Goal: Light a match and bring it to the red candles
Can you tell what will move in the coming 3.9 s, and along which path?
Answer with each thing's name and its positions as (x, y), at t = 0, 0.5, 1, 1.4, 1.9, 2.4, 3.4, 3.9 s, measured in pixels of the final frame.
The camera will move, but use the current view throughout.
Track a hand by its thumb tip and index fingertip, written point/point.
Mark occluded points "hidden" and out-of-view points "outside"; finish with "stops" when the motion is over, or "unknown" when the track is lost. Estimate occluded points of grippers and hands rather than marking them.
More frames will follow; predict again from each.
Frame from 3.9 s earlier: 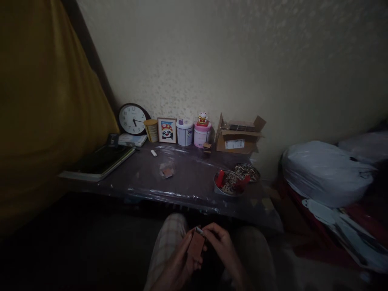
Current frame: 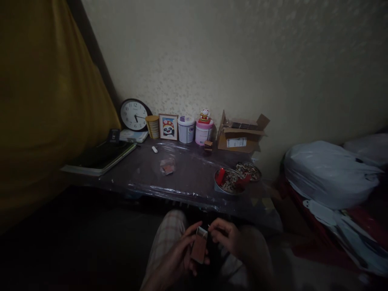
small brown matchbox: (199, 246) (200, 238) (198, 229) (203, 227) (206, 223) (204, 221) stops
wooden matchstick: (210, 226) hidden hidden hidden hidden (213, 216) (213, 217) hidden
left hand: (195, 236)/(199, 224) (195, 232)/(198, 221) (197, 222)/(197, 218) (201, 222)/(203, 218) (203, 227)/(202, 217) (203, 225)/(202, 216) (205, 222)/(202, 218) (203, 219)/(201, 215)
right hand: (213, 231)/(211, 233) (215, 228)/(212, 229) (209, 241)/(204, 240) (213, 232)/(209, 232) (217, 225)/(214, 224) (217, 224)/(214, 222) (219, 224)/(215, 220) unknown

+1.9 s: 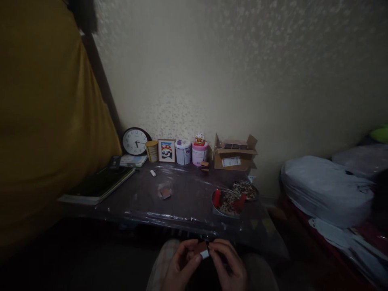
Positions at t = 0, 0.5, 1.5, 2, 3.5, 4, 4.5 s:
small brown matchbox: (202, 251) (200, 248) (201, 247) (201, 244) (197, 244) (195, 246) (194, 248)
wooden matchstick: hidden (209, 242) (209, 243) hidden (228, 220) (231, 214) (230, 208)
left hand: (199, 254)/(198, 243) (198, 253)/(198, 243) (200, 248)/(197, 244) (198, 245)/(197, 241) (194, 245)/(191, 241) unknown

